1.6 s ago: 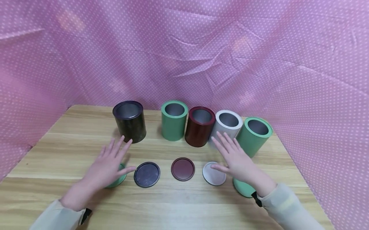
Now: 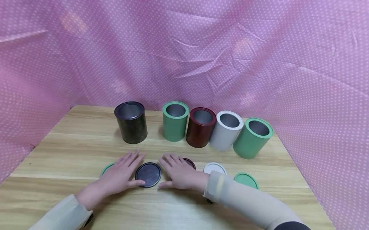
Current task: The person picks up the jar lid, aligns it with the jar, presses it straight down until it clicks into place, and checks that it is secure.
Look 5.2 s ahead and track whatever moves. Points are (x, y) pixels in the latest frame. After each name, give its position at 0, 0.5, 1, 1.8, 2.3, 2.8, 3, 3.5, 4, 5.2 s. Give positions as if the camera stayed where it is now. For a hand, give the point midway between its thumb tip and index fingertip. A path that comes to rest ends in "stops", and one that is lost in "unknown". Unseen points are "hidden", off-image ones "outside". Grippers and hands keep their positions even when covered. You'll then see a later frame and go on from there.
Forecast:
dark purple round lid: (148, 174) (148, 174) (148, 174) (148, 174) (148, 174) (148, 173) (148, 172) (148, 168) (146, 158) (138, 141)
left hand: (143, 167) (141, 167) (140, 170) (140, 172) (141, 173) (142, 173) (141, 172) (140, 167) (138, 158) (130, 141)

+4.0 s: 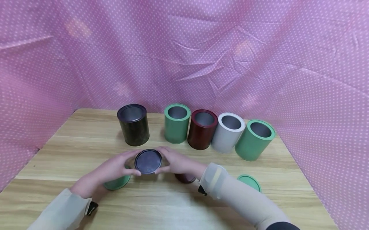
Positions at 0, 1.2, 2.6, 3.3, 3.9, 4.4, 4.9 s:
dark purple round lid: (148, 162) (140, 144) (129, 116) (131, 106) (130, 102) (131, 108) (131, 111)
left hand: (140, 161) (132, 145) (119, 116) (120, 106) (119, 102) (120, 107) (121, 111)
right hand: (152, 161) (147, 142) (136, 116) (137, 106) (136, 102) (136, 107) (136, 110)

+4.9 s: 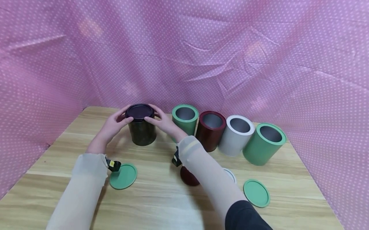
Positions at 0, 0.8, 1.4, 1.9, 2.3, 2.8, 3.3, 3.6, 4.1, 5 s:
left hand: (129, 111) (128, 112) (130, 111) (130, 111) (131, 112) (131, 112) (131, 112) (131, 111) (125, 110) (116, 130)
right hand: (144, 111) (144, 113) (144, 111) (144, 111) (144, 111) (144, 112) (144, 111) (144, 111) (146, 112) (145, 128)

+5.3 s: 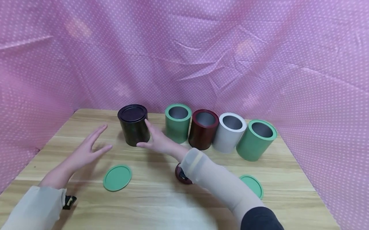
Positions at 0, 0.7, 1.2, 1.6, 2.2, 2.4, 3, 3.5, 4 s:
left hand: (106, 134) (108, 144) (110, 151) (109, 156) (111, 161) (111, 165) (112, 179) stops
right hand: (138, 130) (129, 147) (126, 158) (124, 166) (124, 168) unknown

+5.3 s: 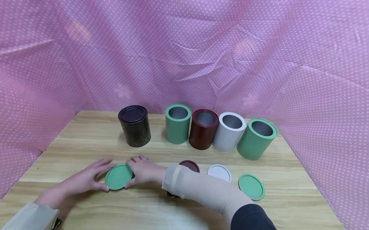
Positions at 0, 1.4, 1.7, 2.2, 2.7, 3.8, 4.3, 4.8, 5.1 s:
green round lid: (119, 176) (123, 162) (123, 157) (126, 150) (134, 142) (158, 128) (167, 123) (176, 115) (177, 111)
left hand: (112, 177) (114, 163) (115, 158) (117, 150) (123, 141) (148, 128) (157, 122) (166, 115) (167, 110)
right hand: (123, 174) (126, 161) (128, 155) (132, 149) (139, 140) (163, 127) (172, 122) (180, 116) (181, 111)

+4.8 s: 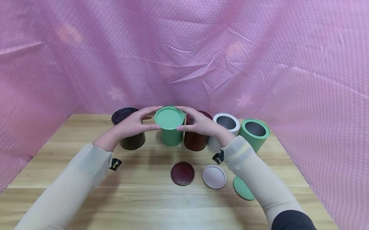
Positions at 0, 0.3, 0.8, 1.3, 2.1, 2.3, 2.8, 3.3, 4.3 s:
green round lid: (170, 118) (171, 113) (172, 109) (173, 106) (173, 107) (173, 108) (173, 109) (172, 112) (173, 114)
left hand: (160, 117) (161, 112) (162, 108) (163, 106) (164, 106) (164, 107) (163, 107) (163, 111) (164, 113)
right hand: (174, 118) (175, 113) (176, 109) (177, 105) (176, 107) (176, 108) (175, 108) (175, 111) (176, 113)

